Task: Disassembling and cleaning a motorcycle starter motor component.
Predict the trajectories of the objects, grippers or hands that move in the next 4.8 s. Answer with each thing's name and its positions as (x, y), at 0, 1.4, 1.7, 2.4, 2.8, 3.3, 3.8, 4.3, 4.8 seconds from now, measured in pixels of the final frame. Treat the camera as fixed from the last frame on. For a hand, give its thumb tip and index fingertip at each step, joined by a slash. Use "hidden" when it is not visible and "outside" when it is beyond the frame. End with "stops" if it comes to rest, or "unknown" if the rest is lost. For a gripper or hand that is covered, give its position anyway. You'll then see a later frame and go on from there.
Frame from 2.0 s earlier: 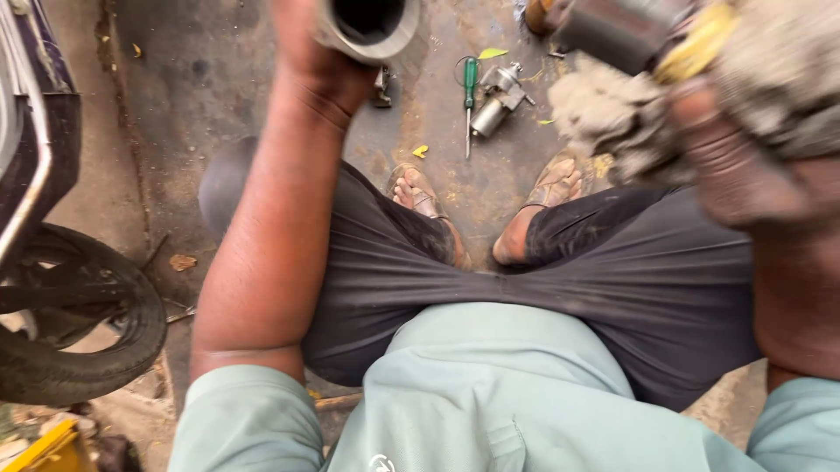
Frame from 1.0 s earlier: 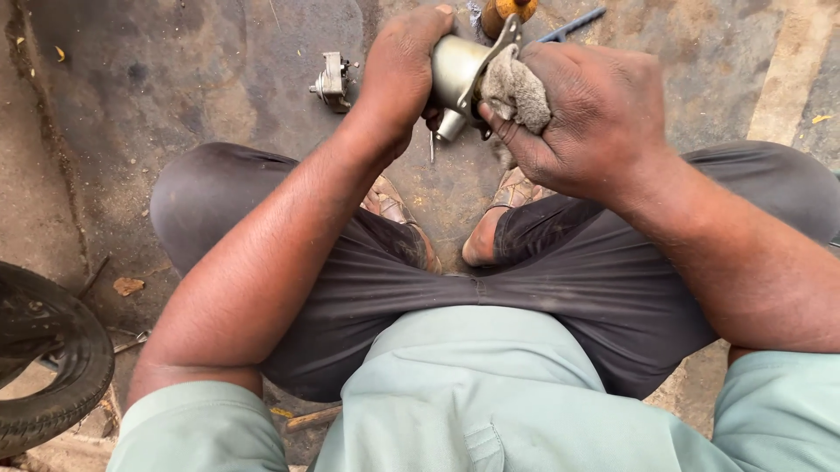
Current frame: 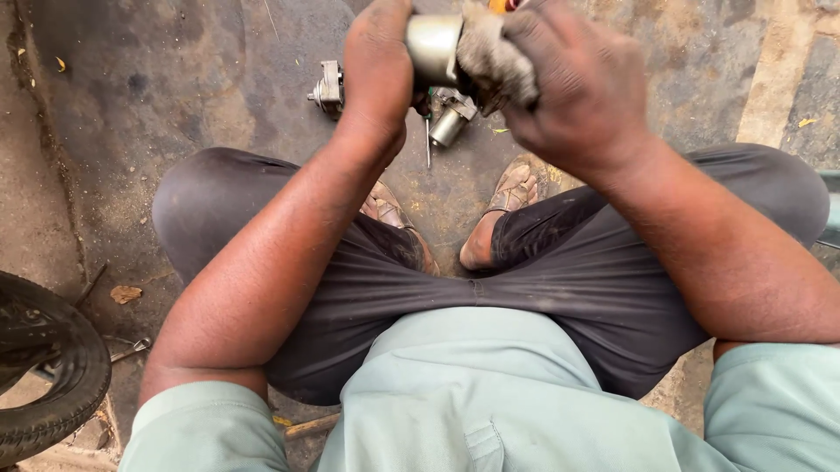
silver cylindrical motor casing: (436, 50) (410, 33) (432, 54) (472, 49) (476, 52) (441, 66) (397, 55) (409, 57) (435, 61)
dirty grey rag: (496, 63) (486, 44) (505, 128) (494, 130) (498, 141) (503, 141) (485, 88) (507, 59) (520, 126)
left hand: outside/(425, 22) outside outside outside/(418, 10) outside/(416, 14) outside/(417, 5) outside outside outside
right hand: (484, 74)/(506, 27) (472, 70)/(495, 12) (479, 49)/(477, 39) (480, 55)/(493, 60) (476, 54)/(476, 68) (466, 102)/(466, 55) (473, 62)/(485, 31) (491, 45)/(499, 21) (497, 34)/(491, 41)

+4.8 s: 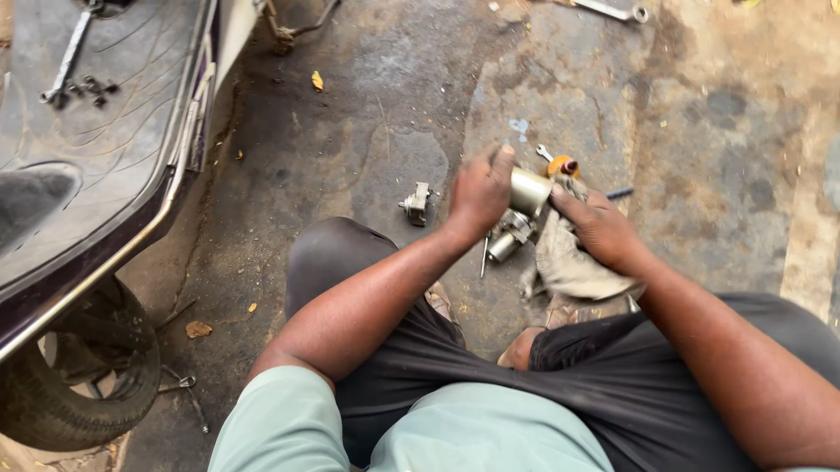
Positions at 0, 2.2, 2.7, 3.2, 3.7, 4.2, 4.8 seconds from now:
silver cylindrical motor casing: (529, 191) (478, 333) (472, 305) stops
dirty grey rag: (567, 260) (485, 330) stops
cast metal end bracket with brush holder: (416, 203) (416, 203) (427, 220) (496, 186) (540, 214) (524, 216) (524, 211)
left hand: (507, 147)/(506, 154) (477, 330)/(482, 323) (433, 216)/(408, 203) (478, 160)/(482, 163) (529, 198)/(534, 189) (523, 210)/(521, 191) (527, 216)/(518, 192)

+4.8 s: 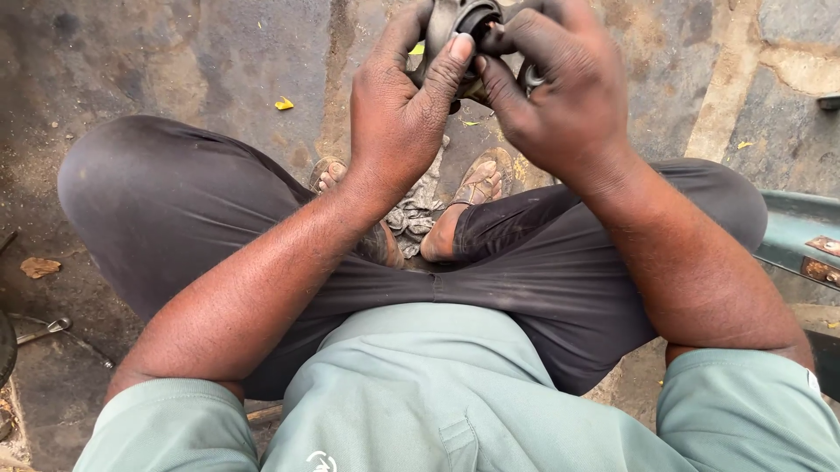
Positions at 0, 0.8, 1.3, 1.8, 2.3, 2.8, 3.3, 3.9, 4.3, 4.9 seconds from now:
motor armature with copper windings: (533, 77) (549, 59) (546, 66) hidden hidden hidden (538, 84) (538, 86) (556, 71) (547, 78)
cast metal end bracket with brush holder: (466, 39) (462, 49) (468, 57) (464, 58) (458, 63) (460, 64) (461, 65) (464, 70) (466, 93) (464, 96)
left hand: (465, 49)/(448, 8) (449, 36)/(448, 12) (461, 40)/(453, 25) (469, 46)/(451, 30) (471, 47)/(445, 27) (472, 47)/(448, 30) (446, 28)/(446, 19) (446, 28)/(446, 30) (463, 40)/(471, 52) (462, 47)/(467, 56)
right hand: (484, 60)/(501, 54) (486, 64)/(490, 42) (495, 56)/(502, 49) (501, 70)/(494, 58) (491, 77)/(490, 69) (491, 76)/(489, 64) (485, 82)/(488, 61) (481, 97)/(486, 66) (497, 65)/(497, 43) (484, 86)/(483, 68)

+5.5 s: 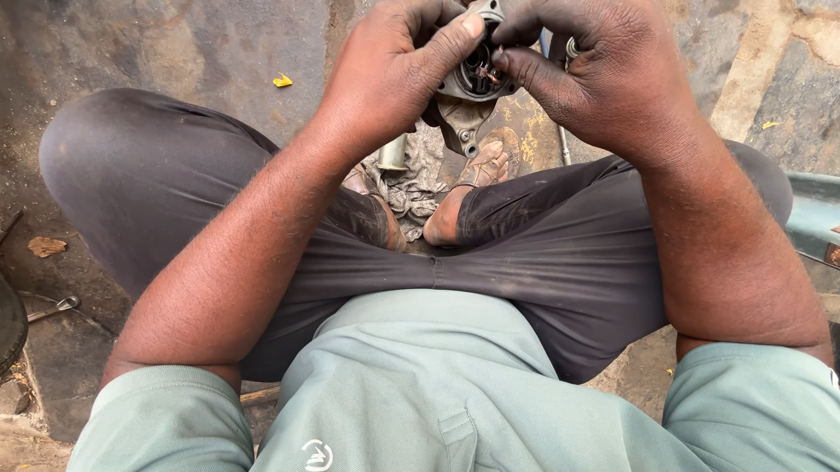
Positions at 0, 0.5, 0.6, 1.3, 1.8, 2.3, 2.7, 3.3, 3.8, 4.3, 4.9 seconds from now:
left hand: (475, 23)/(473, 35) (479, 28)/(476, 36) (483, 29)/(478, 38) (478, 25)/(471, 54) (478, 27)/(460, 47) (476, 31)/(461, 55) (481, 75)/(471, 59) (473, 47)/(466, 19) (468, 50)/(457, 13) (466, 55)/(449, 20) (463, 52)/(447, 21)
right hand: (506, 61)/(511, 42) (514, 62)/(520, 59) (511, 60)/(520, 52) (510, 63)/(517, 50) (513, 73)/(522, 56) (513, 53)/(526, 15) (502, 60)/(516, 35) (497, 112)/(503, 58) (495, 93)/(499, 67) (483, 89)/(491, 82) (490, 85)/(486, 78)

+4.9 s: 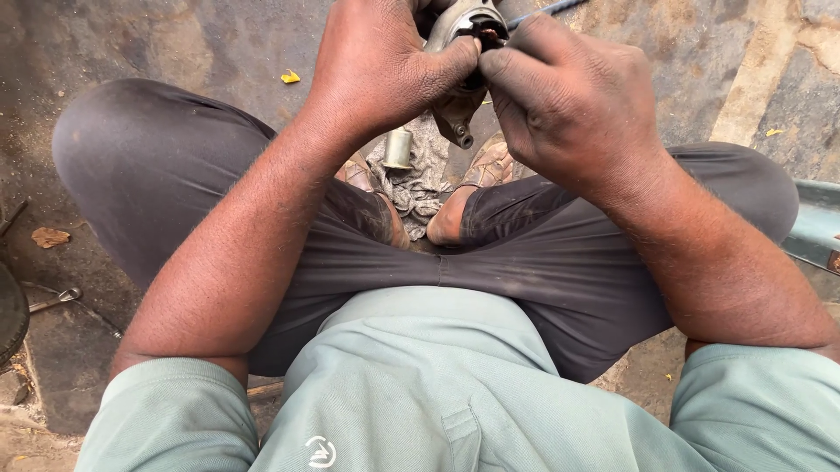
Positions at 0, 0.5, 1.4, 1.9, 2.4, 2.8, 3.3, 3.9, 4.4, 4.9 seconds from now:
cast metal end bracket with brush holder: (469, 60) (471, 62) (473, 63) (465, 49) (471, 56) (479, 53) (473, 56) (475, 49) (457, 64) (478, 45)
left hand: (470, 45)/(454, 13) (479, 43)/(457, 16) (481, 45)/(462, 21) (464, 22)/outside (464, 24)/(461, 6) (476, 24)/(465, 3) (466, 27)/(460, 7) (477, 25)/(463, 13) (458, 26)/(451, 22) (470, 17)/(477, 19)
right hand: (497, 77)/(492, 70) (498, 74)/(506, 71) (496, 76)/(506, 65) (495, 90)/(490, 64) (497, 88)/(501, 64) (508, 53)/(522, 56) (491, 118)/(493, 86) (507, 43)/outside (506, 47)/(513, 11) (515, 23)/(528, 9)

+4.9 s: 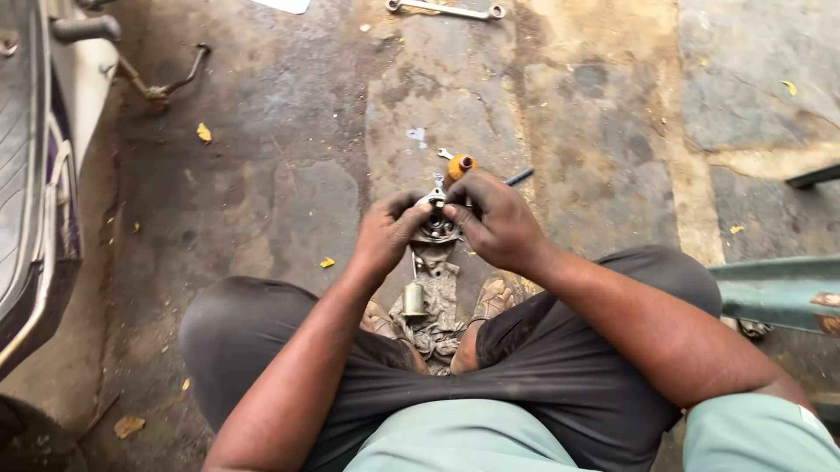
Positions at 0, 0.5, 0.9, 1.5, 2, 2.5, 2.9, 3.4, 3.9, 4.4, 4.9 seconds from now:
motor armature with copper windings: hidden hidden hidden (452, 214) (450, 229) (448, 245) (447, 257) (442, 188) (436, 218) (428, 220) (409, 224)
cast metal end bracket with brush holder: (437, 220) (431, 230) (405, 227) hidden hidden (375, 151) (383, 157) (400, 225) (410, 228) stops
left hand: (426, 207)/(434, 206) (436, 218)/(427, 211) (405, 200)/(402, 204) (362, 204)/(344, 199) (346, 223)/(347, 224) (354, 129)/(372, 131) (372, 127)/(382, 130) (386, 197)/(398, 199) (400, 201)/(407, 204) stops
right hand: (449, 209)/(455, 200) (442, 201)/(454, 204) (418, 255)/(417, 227) (435, 226)/(442, 204) (460, 283)/(451, 271) (455, 299)/(449, 287) (446, 269)/(431, 246) (451, 199)/(429, 145) (433, 236)/(418, 204) (424, 243)/(414, 204) (419, 243)/(399, 208)

